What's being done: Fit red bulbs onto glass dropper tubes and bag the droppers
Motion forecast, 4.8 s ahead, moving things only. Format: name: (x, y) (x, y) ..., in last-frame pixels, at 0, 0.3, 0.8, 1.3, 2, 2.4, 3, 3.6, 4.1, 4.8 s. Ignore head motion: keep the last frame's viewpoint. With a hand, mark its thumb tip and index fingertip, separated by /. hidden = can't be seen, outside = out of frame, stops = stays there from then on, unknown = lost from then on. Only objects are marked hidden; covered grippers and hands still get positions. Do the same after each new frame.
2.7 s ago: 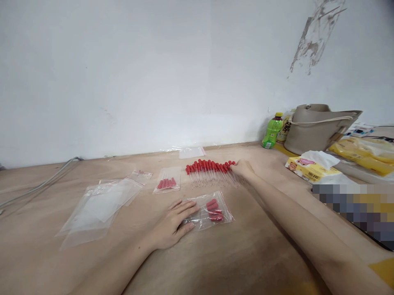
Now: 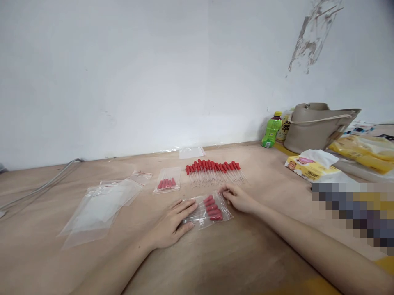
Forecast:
clear zip bag of red droppers: (207, 211) (207, 215) (191, 177) (175, 180) (179, 179) (176, 180) stops
clear zip bag of red droppers: (167, 180) (167, 180) (161, 178) (157, 181) (156, 184) stops
empty clear zip bag: hidden hidden hidden hidden (117, 197) (115, 198) (185, 205) (192, 206) (198, 207) (199, 207)
glass dropper with red bulb: hidden hidden hidden hidden hidden hidden (227, 169) (228, 168) (231, 180) (227, 185)
left hand: (192, 224)/(199, 205) (184, 205)/(189, 191) (172, 192)/(168, 180) (171, 199)/(168, 181) (138, 190)/(134, 192) (132, 193)/(135, 196) (202, 222)/(204, 202) unknown
right hand: (221, 193)/(218, 195) (213, 203)/(215, 202) (203, 170)/(203, 172) (173, 188)/(175, 189) (210, 208)/(206, 205) (171, 211)/(175, 186) (222, 169)/(224, 172) (224, 168)/(226, 174) (225, 181)/(233, 168) (227, 183)/(230, 177)

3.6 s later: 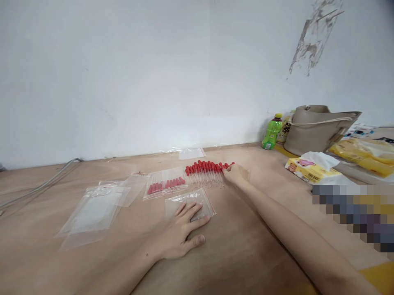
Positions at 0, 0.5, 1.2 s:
glass dropper with red bulb: (228, 170) (231, 182) (227, 186)
right hand: (224, 169)/(226, 176) (225, 183)/(233, 169) (227, 184)/(230, 178)

